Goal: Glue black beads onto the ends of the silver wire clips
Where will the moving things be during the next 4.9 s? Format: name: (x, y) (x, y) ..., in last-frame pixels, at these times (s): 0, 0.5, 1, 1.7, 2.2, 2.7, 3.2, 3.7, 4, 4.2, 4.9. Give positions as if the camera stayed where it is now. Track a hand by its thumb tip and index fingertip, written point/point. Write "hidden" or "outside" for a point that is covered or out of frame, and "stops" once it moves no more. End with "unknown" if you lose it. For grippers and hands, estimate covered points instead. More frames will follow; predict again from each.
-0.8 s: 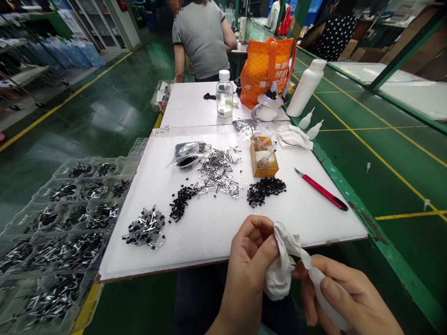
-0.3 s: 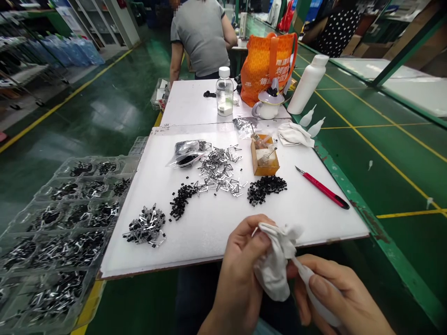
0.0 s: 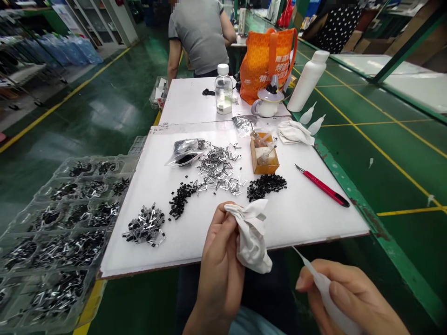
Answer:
crumpled white cloth: (251, 235) (312, 219) (299, 183) stops
small white glue bottle with thin nozzle: (333, 267) (348, 231) (316, 236) hidden hidden hidden hidden hidden hidden hidden (279, 315)
red utility knife: (324, 187) (324, 187) (324, 187) (377, 233) (318, 265) (315, 262) (317, 263) (319, 266) (318, 267) (319, 268) (331, 186)
left hand: (241, 208)/(236, 208) (319, 227)/(303, 216) (298, 203)/(308, 211) (292, 253)/(301, 255) (293, 254)/(303, 250) (292, 254)/(303, 249) (290, 255)/(303, 251) (289, 255)/(300, 252) (289, 255)/(300, 252) (291, 257)/(300, 252) (289, 262)/(302, 274)

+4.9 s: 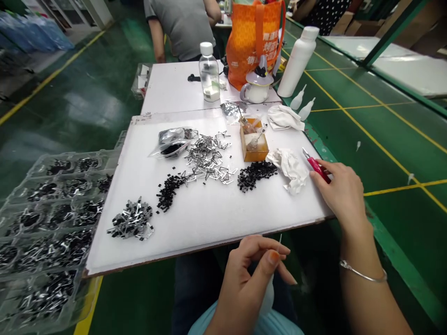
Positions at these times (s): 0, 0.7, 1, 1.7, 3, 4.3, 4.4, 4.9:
small white glue bottle with thin nozzle: (266, 296) (278, 222) (344, 204) (362, 181) (347, 236) (337, 277) stops
red utility knife: (318, 169) (312, 181) stops
silver wire clip: hidden hidden hidden hidden (199, 225) (246, 253) stops
left hand: (276, 245)/(289, 255) (214, 201)/(216, 191) (189, 185)/(194, 181) (191, 183)/(198, 177) (190, 231)/(197, 226) (247, 261)/(241, 233) stops
right hand: (313, 170)/(315, 162) (272, 219)/(269, 200) (317, 192)/(321, 189) (348, 169)/(333, 179) (394, 235)/(328, 227) (396, 299)/(304, 255) (404, 310)/(304, 255) (404, 309)/(306, 257)

